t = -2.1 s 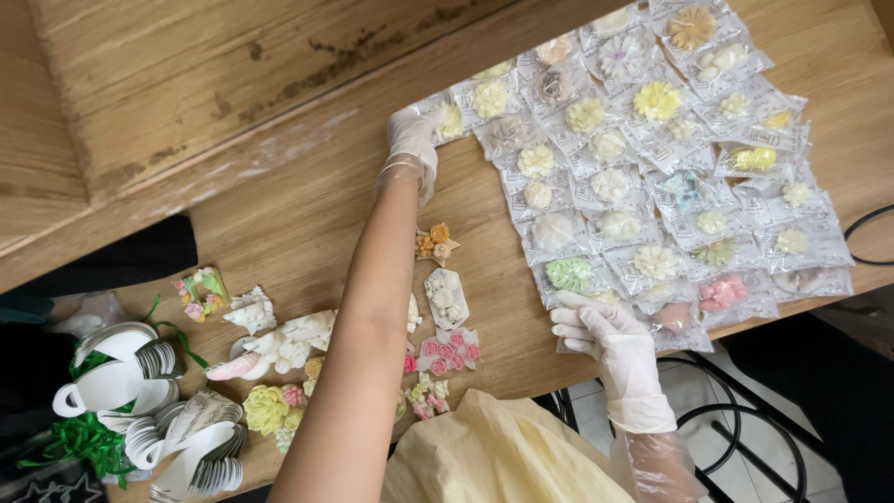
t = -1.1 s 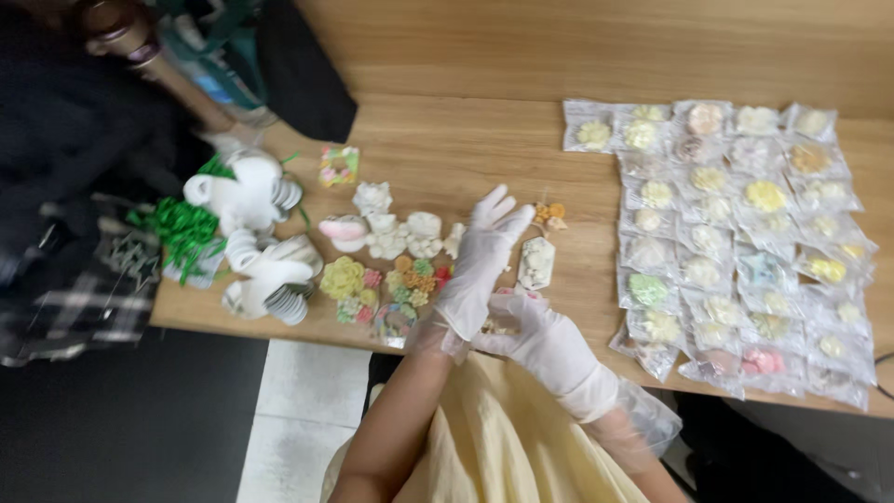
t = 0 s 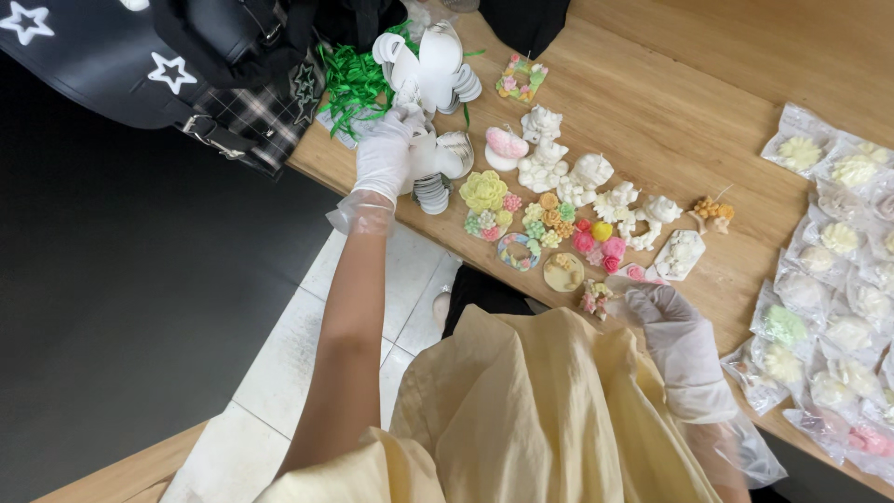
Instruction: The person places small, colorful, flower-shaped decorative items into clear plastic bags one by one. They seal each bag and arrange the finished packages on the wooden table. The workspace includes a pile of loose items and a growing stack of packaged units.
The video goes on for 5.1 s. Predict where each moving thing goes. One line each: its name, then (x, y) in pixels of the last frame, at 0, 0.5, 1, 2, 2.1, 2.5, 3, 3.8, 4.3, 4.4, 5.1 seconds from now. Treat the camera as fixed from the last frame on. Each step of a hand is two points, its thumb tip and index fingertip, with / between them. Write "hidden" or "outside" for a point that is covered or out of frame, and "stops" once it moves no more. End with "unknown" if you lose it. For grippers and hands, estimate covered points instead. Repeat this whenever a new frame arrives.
printed translucent plastic bag: hidden hidden hidden hidden hidden hidden outside outside outside outside (673, 207)
stack of white die-cut paper boxes: (426, 159) (434, 156) (433, 160) (446, 139) (437, 141) (435, 130) (442, 158) stops
left hand: (406, 134)/(417, 107) (403, 151)/(423, 119) (408, 159)/(410, 148) (417, 122)/(417, 112) (404, 133)/(405, 126) (448, 130)/(421, 112) outside outside outside outside (669, 214)/(676, 201)
right hand: (634, 299)/(622, 293) (625, 306)/(612, 304) (617, 308)/(608, 310) (620, 307)/(615, 292) (622, 307)/(617, 293) (788, 193)/(813, 152) outside outside unknown

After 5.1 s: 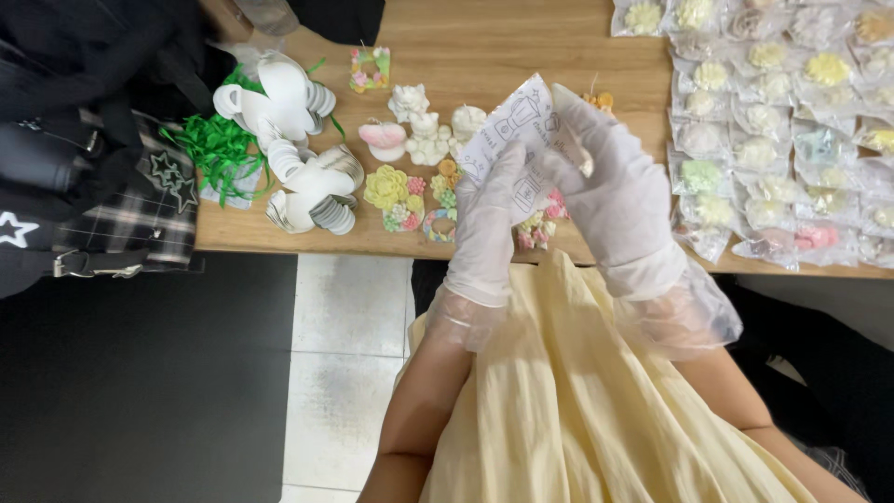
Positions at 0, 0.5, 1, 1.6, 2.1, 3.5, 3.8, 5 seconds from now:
printed translucent plastic bag: (517, 144) (552, 179) (610, 152) (544, 150) (576, 195) (571, 197) (566, 240) (589, 246)
left hand: (520, 150)/(526, 132) (544, 174)/(557, 163) (501, 171)/(507, 152) (511, 173)/(534, 159) (533, 196)/(534, 182) (562, 198)/(567, 185) (566, 225)/(577, 209) (572, 249)/(582, 207)
right hand: (550, 153)/(565, 98) (604, 157)/(597, 155) (630, 159)/(632, 165) (603, 167)/(619, 128) (613, 177)/(619, 175) (600, 183)/(632, 116) (567, 205)/(573, 191) (627, 187)/(616, 169)

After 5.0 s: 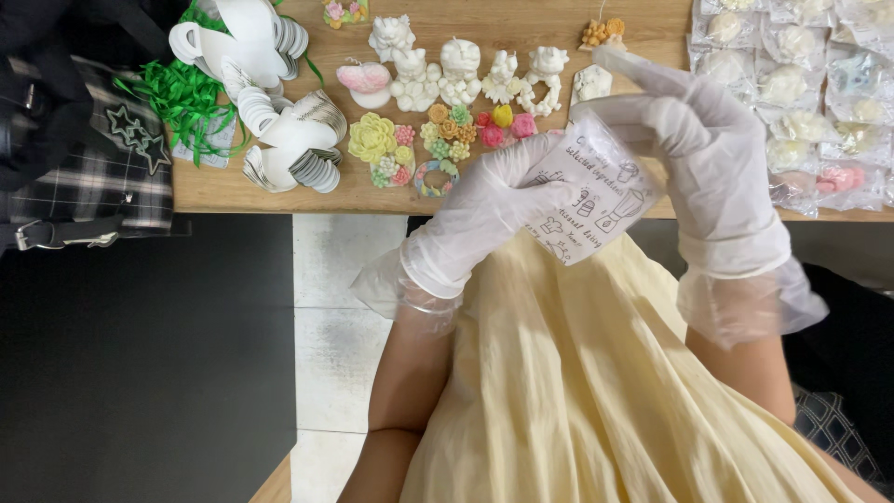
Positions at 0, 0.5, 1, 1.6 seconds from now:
printed translucent plastic bag: (590, 189) (564, 150) (566, 52) outside
left hand: (570, 193)/(582, 142) (553, 150)/(556, 140) (517, 94)/(555, 89) (507, 73)/(515, 48)
right hand: (636, 114)/(622, 92) (581, 156)/(591, 149) (595, 90)/(595, 74) (578, 72)/outside

